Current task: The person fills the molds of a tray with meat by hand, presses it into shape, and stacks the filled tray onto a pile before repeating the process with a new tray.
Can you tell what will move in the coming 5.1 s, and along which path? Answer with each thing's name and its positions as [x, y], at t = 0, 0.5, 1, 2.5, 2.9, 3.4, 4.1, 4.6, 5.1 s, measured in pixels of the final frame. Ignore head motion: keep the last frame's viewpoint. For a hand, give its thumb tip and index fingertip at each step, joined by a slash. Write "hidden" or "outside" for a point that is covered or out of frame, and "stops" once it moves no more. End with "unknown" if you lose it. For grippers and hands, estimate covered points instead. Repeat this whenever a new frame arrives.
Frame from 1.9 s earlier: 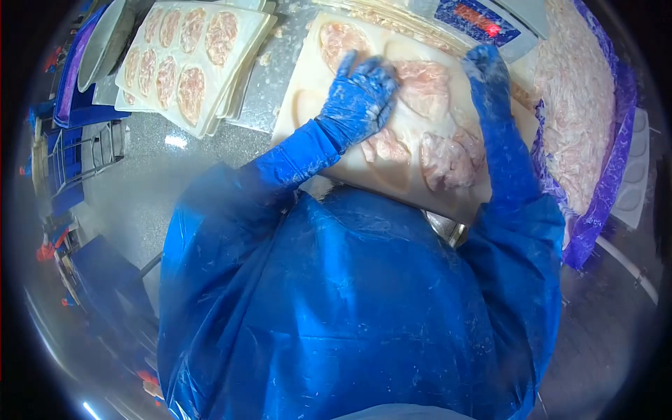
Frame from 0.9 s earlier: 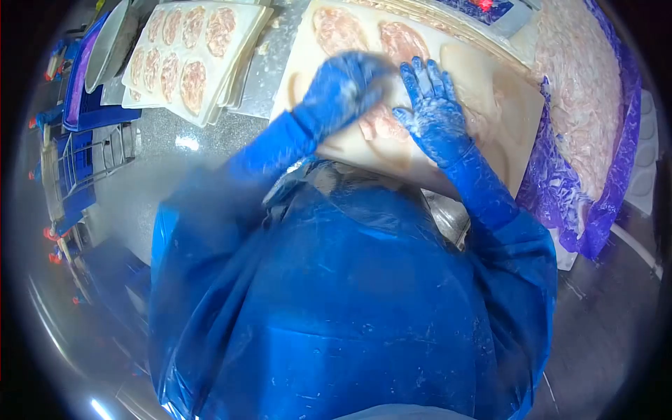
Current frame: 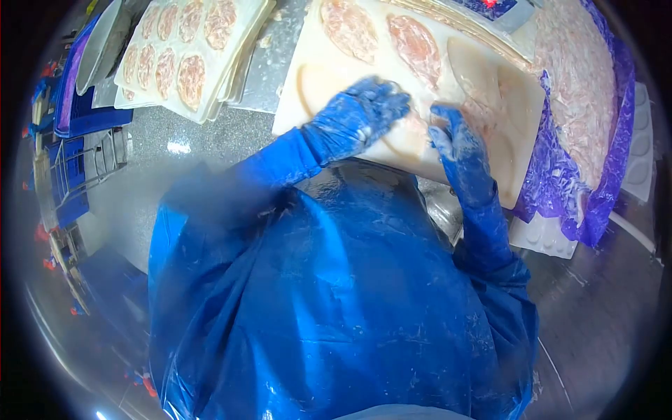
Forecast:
pale raw meat piece: hidden [465, 137] [461, 129] [319, 88] [334, 103] [314, 84] [314, 98] [326, 98] [323, 95]
left hand: [386, 125]/[409, 108] [464, 127]/[477, 105] [459, 120]/[463, 107] [306, 117]/[321, 85] [338, 101]/[340, 58] [357, 121]/[375, 86] [270, 110]/[270, 83] [324, 165]/[338, 122] [379, 150]/[388, 113]
right hand: [436, 127]/[437, 118] [484, 152]/[486, 142] [479, 132]/[484, 122] [342, 137]/[332, 106] [370, 156]/[361, 132] [411, 120]/[416, 116] [356, 157]/[345, 130] [381, 160]/[369, 134] [462, 134]/[463, 125]

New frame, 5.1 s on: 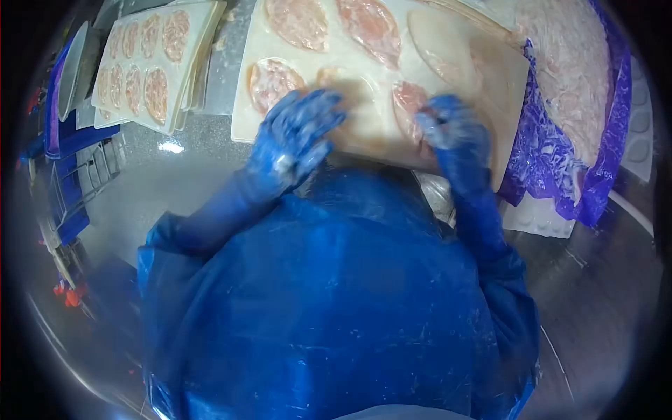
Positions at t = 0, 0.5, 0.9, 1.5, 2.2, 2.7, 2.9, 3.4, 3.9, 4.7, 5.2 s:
pink raw meat slice: [412, 110] [417, 113] [455, 47] [440, 56] [442, 43] [443, 53] [470, 65] [464, 56] [457, 48] stops
pink raw meat piece: hidden hidden [442, 147] [442, 147] [442, 147] [442, 147] [442, 147] [442, 147] [442, 147] [446, 140] [399, 97]
left hand: [329, 146]/[337, 103] [417, 119]/[419, 107] [428, 35]/[455, 17] [423, 44]/[426, 35] [416, 56]/[424, 28] [439, 68]/[441, 28] [467, 43]/outside [470, 51]/[451, 9] [410, 32]/outside [435, 139]/[448, 127] [483, 103]/[489, 91]
right hand: [427, 116]/[429, 106] [419, 131]/[432, 122] [467, 59]/[477, 35] [455, 82]/[461, 70] [451, 103]/[449, 76] [452, 69]/[450, 46] [512, 72]/[509, 51] [530, 107]/[519, 88] [512, 116]/[503, 99] [468, 158]/[473, 146] [541, 153]/[538, 146]

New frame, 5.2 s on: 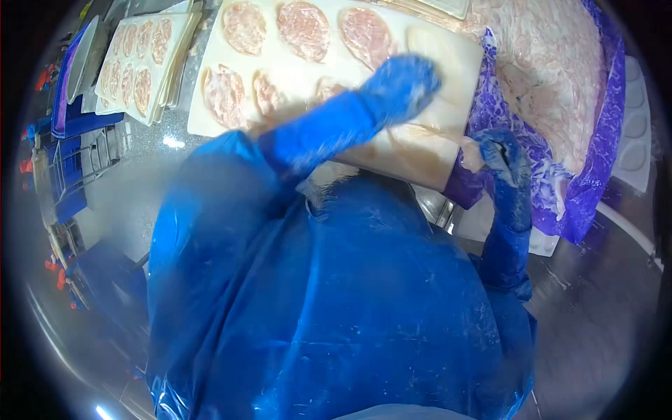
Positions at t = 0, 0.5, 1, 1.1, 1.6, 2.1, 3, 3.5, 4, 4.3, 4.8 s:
yellowish raw meat piece: [398, 110] [398, 110] [440, 82] [441, 89] [433, 83] [432, 57] stops
pink raw meat piece: [332, 92] hidden hidden hidden hidden hidden [384, 126] [361, 106] [361, 106] [343, 90] [349, 105]
left hand: [425, 95]/[432, 82] [383, 95]/[390, 78] [427, 76]/[427, 63] [427, 92]/[424, 74] [431, 63]/[449, 61] [404, 56]/[420, 35] [383, 133]/[392, 117] [379, 92]/[383, 87] [433, 123]/[449, 83] [409, 106]/[417, 60] [429, 146]/[437, 92]
right hand: [489, 143]/[484, 136] [481, 87]/[485, 70] [466, 86]/[465, 77] [474, 94]/[474, 82] [455, 96]/[445, 76] [437, 91]/[437, 72] [395, 147]/[398, 118] [399, 138]/[400, 130] [477, 122]/[484, 102] [443, 118]/[454, 85] [461, 121]/[479, 91]

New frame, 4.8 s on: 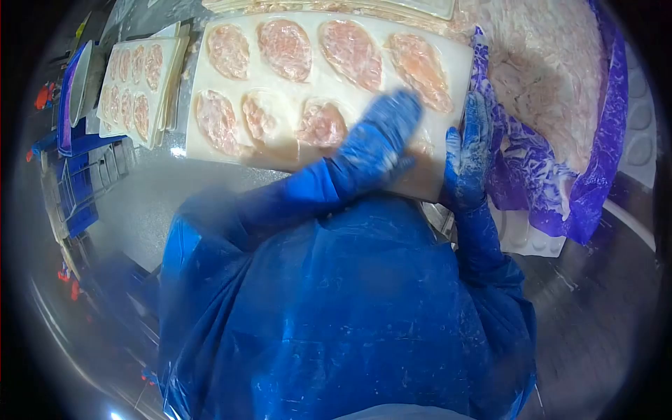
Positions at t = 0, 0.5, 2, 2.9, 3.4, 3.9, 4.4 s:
pink raw meat piece: [322, 124] [322, 124] [325, 140] [332, 128] stops
left hand: [417, 160]/[423, 104] [373, 88]/[389, 67] [290, 131]/[300, 116] [325, 139]/[335, 99] [252, 157]/[225, 121] [167, 146]/[146, 131] [182, 156]/[167, 141]
right hand: [451, 131]/[467, 98] [423, 150]/[440, 104] [341, 178]/[338, 162] [336, 185]/[325, 158] [405, 161]/[402, 144] [253, 123]/[242, 112] [218, 128]/[208, 119]

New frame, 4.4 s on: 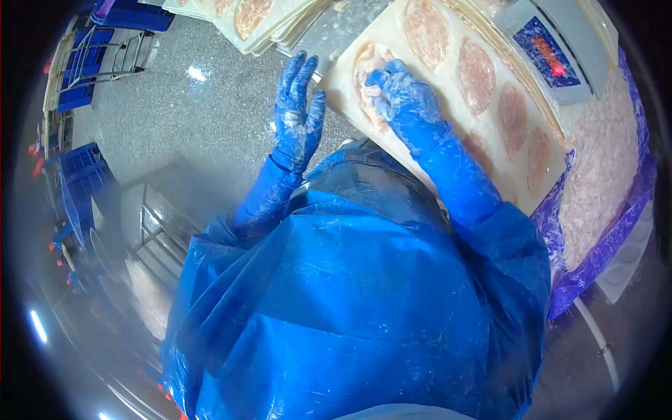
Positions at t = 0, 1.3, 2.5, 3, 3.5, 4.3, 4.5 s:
pale raw meat piece: [373, 84] [376, 62] [378, 83] stops
pink raw meat slice: hidden hidden [526, 210] [502, 206] [484, 203] [498, 206] [503, 202]
left hand: [322, 93]/[315, 63] [421, 128]/[427, 80] [572, 170]/[577, 169] [494, 188]/[506, 186] [489, 192]/[497, 197] [489, 190]/[499, 198] [488, 216]/[501, 208]
right hand: [382, 95]/[375, 77] [536, 100]/[533, 87] [539, 211]/[538, 196] [524, 223]/[532, 216] [500, 199]/[509, 198] [488, 246]/[496, 230] [498, 230]/[519, 213]

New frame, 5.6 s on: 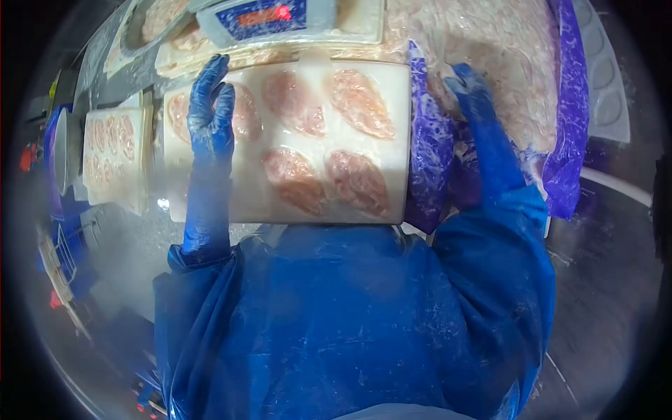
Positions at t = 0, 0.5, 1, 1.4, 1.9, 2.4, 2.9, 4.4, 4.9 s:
white plastic mold tray: [265, 142] [265, 142] [265, 142] [265, 142] [283, 132] [272, 147] [260, 105] [112, 156] [97, 152]
whitish raw meat piece: hidden [233, 218] [209, 199] [219, 214] [212, 198] [212, 198] [212, 198] [212, 198] hidden
left hand: [230, 88]/[220, 63] [262, 169]/[267, 144] [231, 202]/[234, 182] [241, 168]/[218, 138] [288, 201]/[270, 167] [164, 186]/[160, 174] [131, 177]/[139, 161] [104, 237]/[109, 225] [159, 150]/[155, 135]
right hand: [445, 79]/[448, 63] [270, 168]/[261, 159] [264, 218]/[247, 194] [317, 185]/[305, 153] [403, 69]/[401, 58] [445, 27]/[425, 28] [464, 121]/[440, 109] [159, 131]/[161, 131] [393, 78]/[392, 67]

